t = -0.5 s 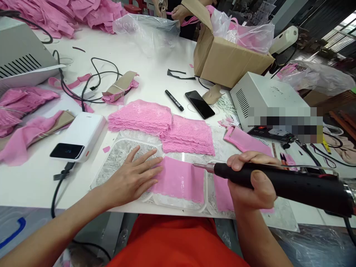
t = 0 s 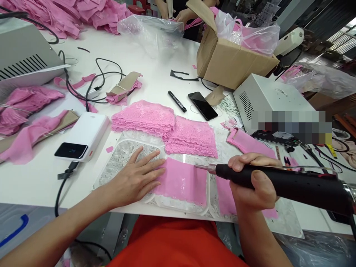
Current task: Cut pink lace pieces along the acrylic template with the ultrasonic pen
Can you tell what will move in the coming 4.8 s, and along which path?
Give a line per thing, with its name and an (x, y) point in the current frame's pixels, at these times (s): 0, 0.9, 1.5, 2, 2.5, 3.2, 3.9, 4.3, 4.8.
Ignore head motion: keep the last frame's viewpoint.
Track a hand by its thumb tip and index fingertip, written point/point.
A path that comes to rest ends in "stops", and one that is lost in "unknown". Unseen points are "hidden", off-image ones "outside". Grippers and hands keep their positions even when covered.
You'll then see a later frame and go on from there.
black ultrasonic pen: (281, 183) (254, 176) (228, 169) (221, 168) (213, 176) (195, 184) (256, 192) outside outside
pink lace piece with lining: (181, 180) (183, 183) (179, 185) (179, 185) (177, 188) (174, 189) (173, 177) stops
pink lace piece with lining: (228, 197) (228, 197) (228, 197) (228, 197) (228, 197) (228, 197) (228, 197) (228, 197) (271, 197)
left hand: (157, 180)/(166, 172) (151, 195)/(159, 183) (139, 205)/(149, 191) (140, 207)/(149, 193) (133, 209)/(143, 197) (131, 213)/(143, 200) (127, 201)/(142, 193) (214, 206)/(223, 201) (227, 198)/(231, 188)
right hand: (253, 172)/(254, 165) (236, 166)/(236, 161) (205, 160)/(206, 155) (204, 160)/(205, 156) (193, 168)/(194, 161) (176, 178)/(177, 169) (234, 183)/(229, 167) (346, 202)/(341, 190) outside

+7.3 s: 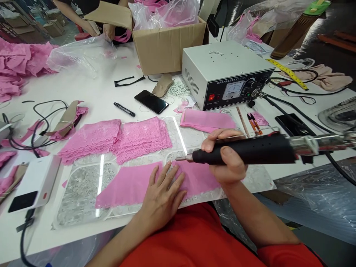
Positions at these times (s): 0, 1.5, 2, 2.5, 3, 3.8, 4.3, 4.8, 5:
black ultrasonic pen: (245, 151) (304, 153) (328, 155) outside outside outside (341, 172) (325, 163) (322, 162)
pink lace piece with lining: (197, 178) (214, 169) (216, 167) (216, 166) (216, 166) (214, 167) stops
left hand: (181, 189)/(185, 175) (214, 178)/(211, 164) (211, 176)/(211, 162) (214, 178)/(213, 163) (214, 178)/(213, 164) (214, 179)/(212, 164) stops
right hand: (221, 148)/(220, 140) (283, 149)/(283, 138) (300, 149)/(300, 140) outside/(353, 162) outside/(351, 163) (343, 174)/(333, 161) (321, 169)/(318, 158) (301, 162)/(300, 150) (297, 160)/(297, 149)

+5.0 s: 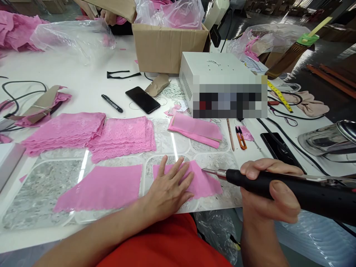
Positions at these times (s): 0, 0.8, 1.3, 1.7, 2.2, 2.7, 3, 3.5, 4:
black ultrasonic pen: (292, 190) (278, 184) (254, 179) (245, 177) (232, 177) (219, 176) (198, 188) (187, 189) (185, 198)
pink lace piece with lining: (192, 179) (183, 183) (183, 184) (182, 184) (180, 185) (179, 185) (175, 188) stops
left hand: (194, 193)/(193, 175) (157, 193)/(163, 180) (150, 197)/(160, 184) (152, 198)/(160, 184) (152, 202)/(159, 187) (154, 205)/(156, 191) (149, 217)/(155, 202) (149, 219)/(155, 205) (148, 224)/(155, 211)
right hand: (270, 184)/(272, 172) (272, 182)/(271, 169) (241, 172)/(240, 161) (233, 170)/(234, 160) (224, 169)/(224, 159) (213, 167)/(215, 159) (201, 177)/(200, 166) (190, 176)/(188, 166) (192, 185)/(192, 174)

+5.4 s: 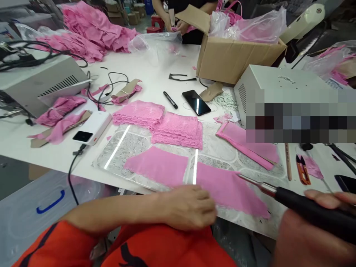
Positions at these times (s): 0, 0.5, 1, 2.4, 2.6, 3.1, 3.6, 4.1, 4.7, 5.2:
pink lace piece with lining: (159, 165) (159, 165) (159, 165) (159, 165) (156, 172) (158, 170) (155, 169) (154, 164) (148, 105) (140, 113)
pink lace piece with lining: (231, 190) (219, 177) (203, 171) (158, 162) (157, 166) (159, 167) (155, 166) (154, 161) (146, 102) (139, 110)
left hand: (216, 217)/(210, 214) (267, 211)/(259, 214) (206, 136)/(204, 144) (134, 157)/(133, 159) (130, 161)/(131, 164) (127, 165)/(130, 166) (123, 167)/(126, 165) (121, 160)/(125, 164) (117, 85)/(120, 90) (119, 113)/(121, 116)

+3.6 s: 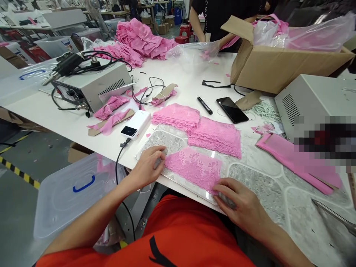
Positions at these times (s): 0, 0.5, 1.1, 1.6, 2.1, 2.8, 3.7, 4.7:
pink lace piece with lining: (193, 168) (198, 163) (191, 106) (178, 112) hidden hidden hidden hidden
pink lace piece with lining: (194, 166) (198, 161) (192, 104) (178, 111) hidden hidden hidden hidden
pink lace piece: hidden hidden hidden hidden (211, 128) (211, 127) (211, 124) (199, 165)
pink lace piece: hidden hidden hidden hidden hidden hidden (211, 125) (197, 167)
left hand: (163, 162)/(165, 161) (166, 155)/(165, 159) (166, 87)/(166, 91) (160, 112)/(159, 115) (196, 128)/(194, 132) (199, 127)/(200, 121) (195, 123)/(195, 128) (173, 157)/(170, 162)
right hand: (218, 193)/(212, 190) (229, 175)/(230, 182) (216, 96)/(219, 104) (198, 122)/(195, 123) (223, 137)/(220, 135) (225, 137)/(221, 135) (227, 133)/(221, 132) (213, 180)/(206, 177)

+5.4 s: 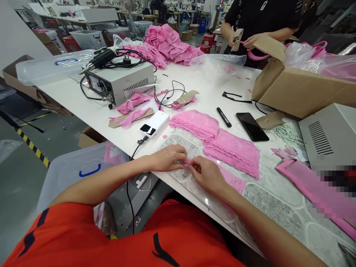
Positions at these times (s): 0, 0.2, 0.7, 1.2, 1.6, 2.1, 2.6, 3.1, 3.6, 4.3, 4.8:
pink lace piece: (225, 180) (222, 183) (264, 187) (311, 225) (324, 230) (320, 230) (337, 234) (331, 233) (348, 234) (339, 243) (339, 243)
pink lace piece: (225, 182) (222, 188) (206, 171) (213, 165) (217, 164) (216, 164) (221, 182) (214, 177) stops
plain pink lining fabric: (320, 194) (320, 194) (320, 194) (320, 194) (320, 194) (320, 194) (320, 194) (320, 194) (332, 190) (326, 175) (288, 215)
left hand: (187, 168)/(185, 167) (187, 169)/(187, 169) (187, 169)/(188, 169) (241, 205)/(249, 203) (243, 204)/(252, 206) (243, 202)/(254, 208) (214, 184)/(229, 181) (277, 169)/(275, 169) (300, 173)/(301, 166) (317, 163)/(310, 163) (270, 205)/(268, 209)
right hand: (190, 166)/(190, 169) (193, 163)/(194, 168) (282, 193)/(275, 199) (330, 263)/outside (324, 243)/(319, 241) (333, 253)/(333, 257) (343, 258)/(332, 250) (320, 217)/(309, 213) (329, 222)/(313, 217) (339, 190)/(336, 184) (328, 248)/(312, 233)

